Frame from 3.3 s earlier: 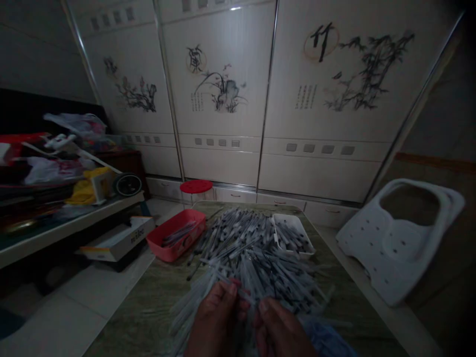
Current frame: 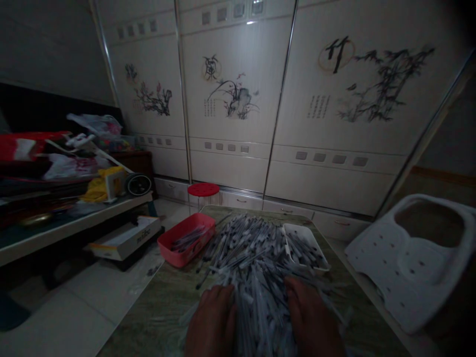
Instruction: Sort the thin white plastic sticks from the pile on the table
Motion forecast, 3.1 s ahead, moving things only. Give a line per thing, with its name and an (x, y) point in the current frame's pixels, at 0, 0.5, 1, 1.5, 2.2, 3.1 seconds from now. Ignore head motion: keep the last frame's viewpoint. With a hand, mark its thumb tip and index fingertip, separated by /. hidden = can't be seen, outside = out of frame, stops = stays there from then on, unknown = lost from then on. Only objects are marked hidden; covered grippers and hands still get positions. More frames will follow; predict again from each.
translucent white pen barrel: hidden hidden hidden (238, 251) (283, 309) (287, 315)
left hand: (230, 305)/(236, 290) (221, 319)/(218, 294) (238, 337)/(223, 300) (232, 342)/(217, 296) (250, 334)/(248, 308) (258, 316)/(260, 325)
right hand: (293, 292)/(284, 283) (250, 285)/(242, 279) (237, 268)/(227, 266) (240, 255)/(238, 253) (280, 308)/(283, 312) (316, 299)/(312, 333)

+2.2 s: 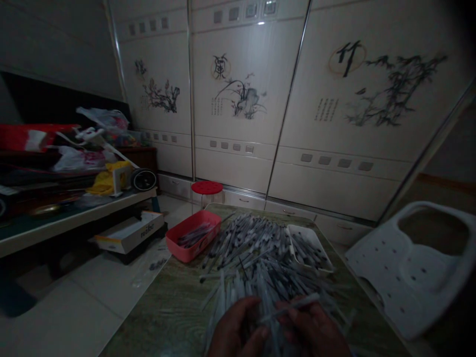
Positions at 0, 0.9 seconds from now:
left hand: (259, 328)/(256, 304) (268, 311)/(268, 320)
right hand: (289, 305)/(291, 309) (325, 297)/(320, 331)

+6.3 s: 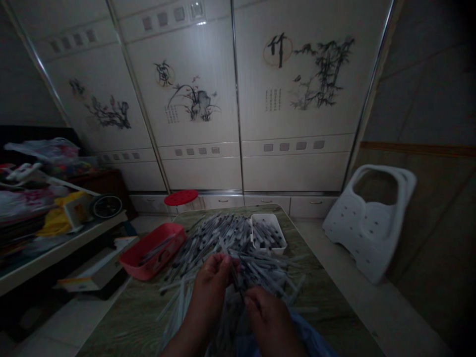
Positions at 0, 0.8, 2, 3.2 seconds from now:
left hand: (232, 255)/(232, 262) (250, 265)/(253, 267) (216, 277)/(222, 280) (225, 249)/(222, 241)
right hand: (249, 297)/(241, 301) (279, 286)/(273, 275) (256, 295)/(247, 285) (245, 304)/(238, 303)

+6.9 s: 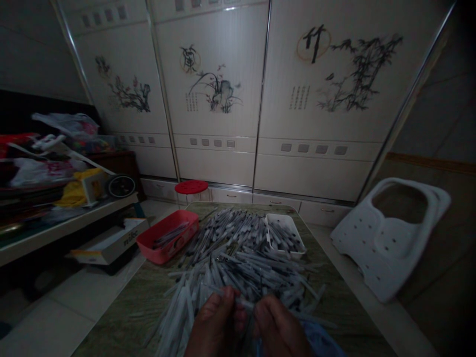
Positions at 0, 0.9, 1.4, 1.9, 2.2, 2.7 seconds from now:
translucent white pen barrel: (235, 299) (236, 297) (235, 296) (235, 296) (234, 295) (212, 283)
left hand: (235, 287)/(236, 296) (232, 287)/(237, 297) (235, 288)/(237, 297) (231, 285)/(235, 294) (234, 283)/(236, 293) (214, 273)/(217, 277)
right hand: (259, 302)/(255, 326) (261, 300)/(256, 321) (257, 297)/(257, 323) (259, 305)/(264, 307) (258, 297)/(261, 314) (296, 285)/(292, 275)

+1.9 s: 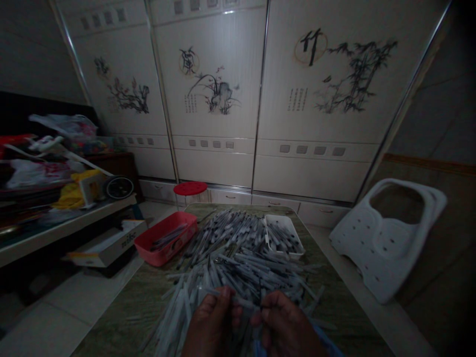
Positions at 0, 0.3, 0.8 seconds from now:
translucent white pen barrel: (234, 298) (233, 297) (210, 285)
left hand: (229, 287)/(233, 296) (232, 286)/(234, 295) (212, 275)/(216, 279)
right hand: (257, 307)/(263, 309) (256, 299)/(259, 317) (294, 286)/(291, 277)

